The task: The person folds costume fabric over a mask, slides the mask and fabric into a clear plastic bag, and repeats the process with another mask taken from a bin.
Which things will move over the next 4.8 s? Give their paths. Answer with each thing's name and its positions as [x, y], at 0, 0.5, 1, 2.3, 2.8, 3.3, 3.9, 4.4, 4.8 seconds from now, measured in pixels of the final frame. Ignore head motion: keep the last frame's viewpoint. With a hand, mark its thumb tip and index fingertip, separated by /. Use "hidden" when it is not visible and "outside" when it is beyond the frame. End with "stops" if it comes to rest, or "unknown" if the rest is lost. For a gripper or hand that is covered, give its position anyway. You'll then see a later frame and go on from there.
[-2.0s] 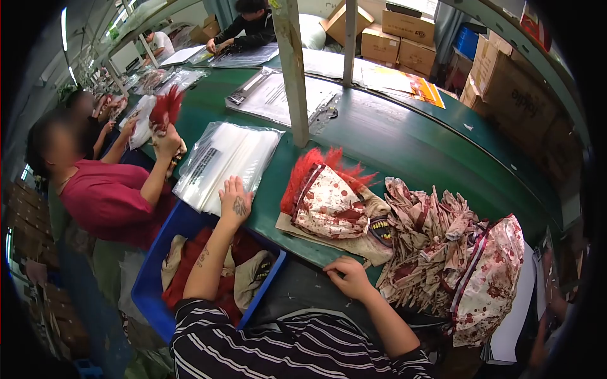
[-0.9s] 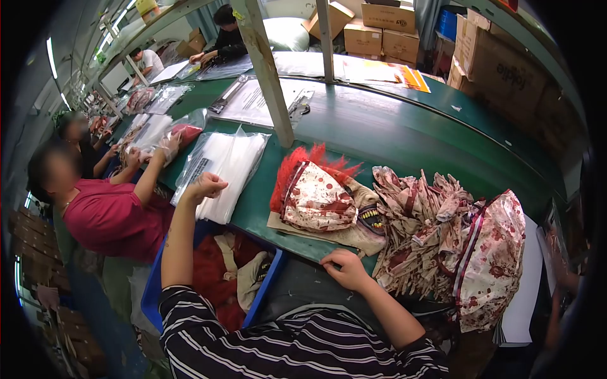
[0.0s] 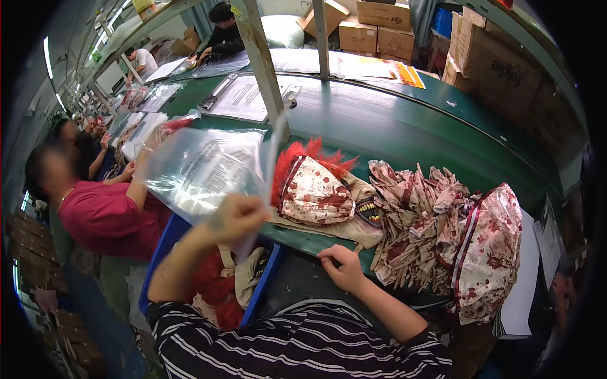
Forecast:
clear plastic zip bag: [213, 178] [303, 220] [302, 218] [311, 221] stops
left hand: [264, 217]/[256, 224] [344, 278]/[336, 282] [341, 257]/[343, 258] [360, 262]/[348, 258] [356, 260]/[348, 257] [358, 256]/[351, 255] [351, 246]/[348, 249] stops
right hand: [323, 261]/[320, 258] [346, 263]/[348, 262] [342, 271]/[343, 266] [360, 246]/[360, 239] [359, 247]/[358, 239] [359, 247]/[358, 240] [354, 255]/[354, 246] [356, 249]/[355, 249] [352, 244]/[353, 250]

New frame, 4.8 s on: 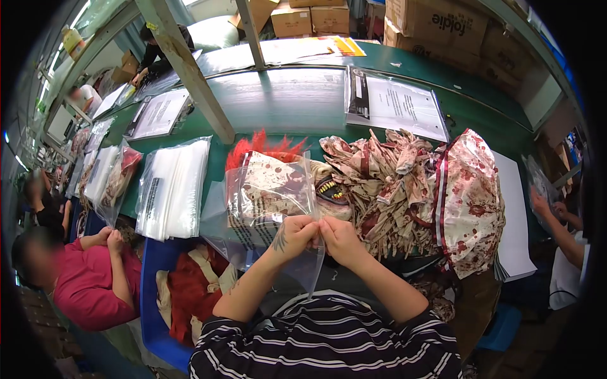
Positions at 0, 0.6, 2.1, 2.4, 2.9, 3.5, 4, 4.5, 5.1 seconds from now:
clear plastic zip bag: [267, 216] [282, 209] [247, 241] [250, 272] [253, 286] [228, 283] [216, 266] [222, 254] [213, 249]
clown mask bundled with blood-spattered fabric: [279, 189] [279, 189] [279, 189] [279, 189] [279, 189] [279, 189] [271, 195] [281, 186] [276, 173]
left hand: [318, 226]/[315, 239] [266, 220]/[267, 234] [345, 273]/[335, 278] [341, 304]/[333, 307] [243, 274]/[242, 269] [184, 266]/[188, 271] [166, 277]/[181, 256] [179, 267]/[194, 240] [181, 252]/[191, 215]
right hand: [319, 229]/[322, 234] [349, 213]/[350, 219] [213, 238]/[210, 226] [210, 256]/[206, 244] [202, 282]/[194, 269] [201, 278]/[189, 274] [236, 183]/[234, 156] [261, 191]/[274, 161] [262, 170]/[264, 161]

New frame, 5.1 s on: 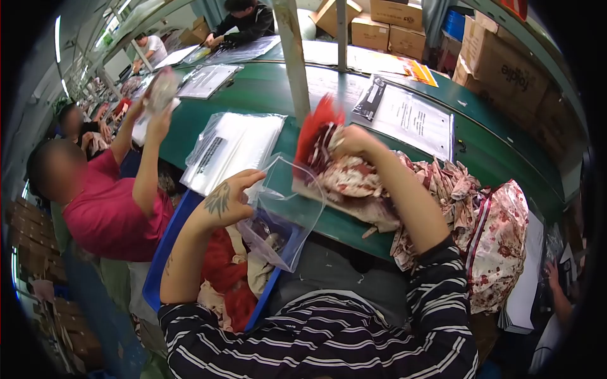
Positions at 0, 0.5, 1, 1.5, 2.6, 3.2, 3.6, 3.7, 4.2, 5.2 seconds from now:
clear plastic zip bag: [278, 216] [286, 224] [288, 179] [312, 167] [314, 192] [320, 189] [329, 192] [328, 194] [334, 198] [324, 192]
clown mask bundled with blood-spattered fabric: [341, 169] [344, 165] [298, 173] [313, 179] [298, 182] [298, 182] [307, 182] [308, 184] [325, 193] [319, 189]
left hand: [244, 210]/[266, 178] [260, 192]/[283, 160] [350, 207]/[366, 164] [295, 224]/[302, 211] [328, 270]/[331, 263] [347, 265]/[346, 255] [345, 269]/[347, 251] [336, 240]/[339, 227] [381, 171]/[379, 169] [375, 159]/[381, 155]
right hand: [336, 160]/[339, 153] [344, 156]/[342, 145] [302, 192]/[292, 173] [308, 147]/[296, 119] [332, 184]/[333, 181] [311, 185]/[312, 182] [336, 197]/[330, 189] [353, 212]/[348, 202] [357, 268]/[356, 256] [351, 269]/[351, 271]

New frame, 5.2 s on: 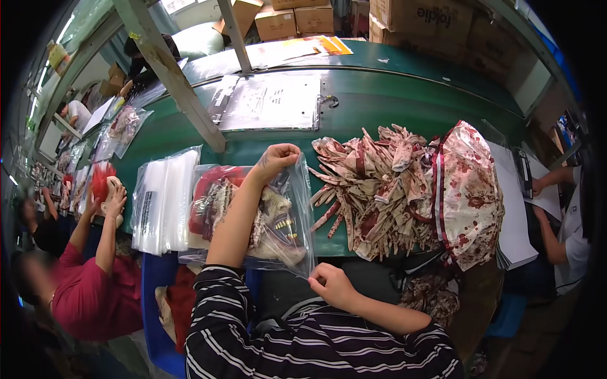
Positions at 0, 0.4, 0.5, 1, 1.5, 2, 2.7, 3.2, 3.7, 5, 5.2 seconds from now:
clear plastic zip bag: [254, 214] [252, 217] [251, 217] [253, 218] [254, 217] [254, 219] [257, 218] [258, 215] [260, 215] [242, 216] [245, 206]
clown mask bundled with blood-spattered fabric: [249, 213] [245, 214] [244, 214] [245, 216] [246, 215] [247, 216] [249, 216] [251, 215] [253, 215] [236, 216] [238, 203]
left hand: [297, 158]/[303, 151] [303, 164]/[305, 165] [301, 162]/[304, 164] [298, 159]/[299, 161] [298, 158]/[298, 162] [294, 153]/[295, 160] [289, 147]/[291, 157] [285, 144]/[286, 156] [284, 144]/[286, 156] [207, 226]/[191, 206] [211, 219]/[200, 189]
right hand: [312, 280]/[313, 282] [311, 285]/[313, 286] [311, 285]/[312, 284] [305, 172]/[309, 162] [302, 163]/[307, 167] [295, 157]/[299, 162] [301, 178]/[302, 181] [312, 220]/[311, 223] [315, 251]/[316, 255] [297, 245]/[293, 215] [299, 228]/[285, 197]

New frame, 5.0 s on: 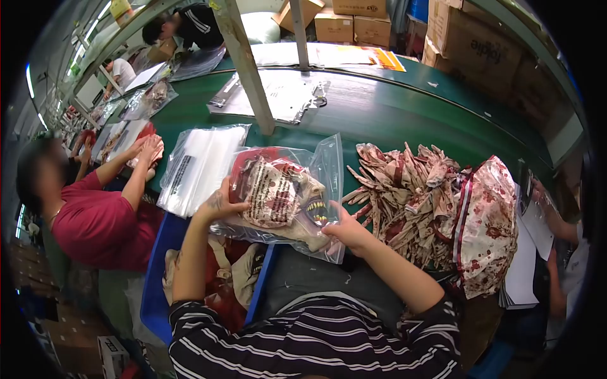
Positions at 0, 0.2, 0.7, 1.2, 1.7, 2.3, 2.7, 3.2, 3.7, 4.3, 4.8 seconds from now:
clear plastic zip bag: [283, 197] [289, 186] [340, 100] [306, 108] stops
clown mask bundled with blood-spattered fabric: [277, 195] [283, 183] [338, 101] [299, 103] stops
clown mask with red hair: [246, 274] [246, 274] [246, 274] [246, 274] [246, 274] [242, 281] [178, 270] [192, 229] [244, 243] [293, 240] [289, 240]
left hand: [244, 199]/[232, 178] [252, 193]/[248, 163] [317, 105]/[303, 83] [299, 228]/[302, 225] [205, 289]/[203, 288] [244, 269]/[237, 268] [139, 277]/[142, 255] [181, 225]/[175, 211] [288, 240]/[250, 213] [284, 249]/[265, 255] [252, 250]/[246, 260]
right hand: [328, 234]/[329, 207] [333, 219]/[326, 189] [375, 115]/[373, 99] [308, 142]/[303, 134] [275, 193]/[267, 189] [275, 192]/[270, 190] [274, 193]/[271, 193] [246, 259]/[234, 254] [258, 226]/[253, 210] [315, 237]/[324, 235] [302, 281]/[300, 255]

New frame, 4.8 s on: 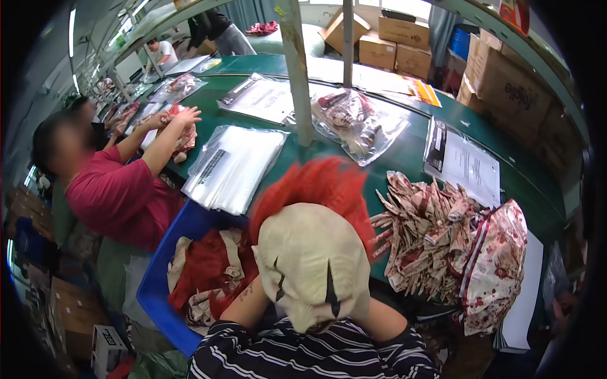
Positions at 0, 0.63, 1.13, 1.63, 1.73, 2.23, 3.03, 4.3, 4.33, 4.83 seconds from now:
clown mask with red hair: [311, 248] [302, 244] [317, 201] [318, 202] [318, 203] [312, 207] [319, 204] [335, 207] stops
left hand: [277, 250]/[268, 259] [268, 234]/[250, 241] [312, 189]/[293, 168] [298, 214]/[290, 192] [298, 220]/[290, 203] [313, 209]/[301, 183] [326, 206]/[328, 185] [349, 237]/[353, 233] stops
right hand: [318, 289]/[320, 264] [339, 245]/[372, 241] [333, 236]/[345, 220] [332, 254]/[336, 241] [332, 257]/[336, 243] [314, 205]/[312, 184] [320, 215]/[321, 196] [508, 283]/[521, 274] [507, 283]/[520, 274] [507, 274]/[519, 260]

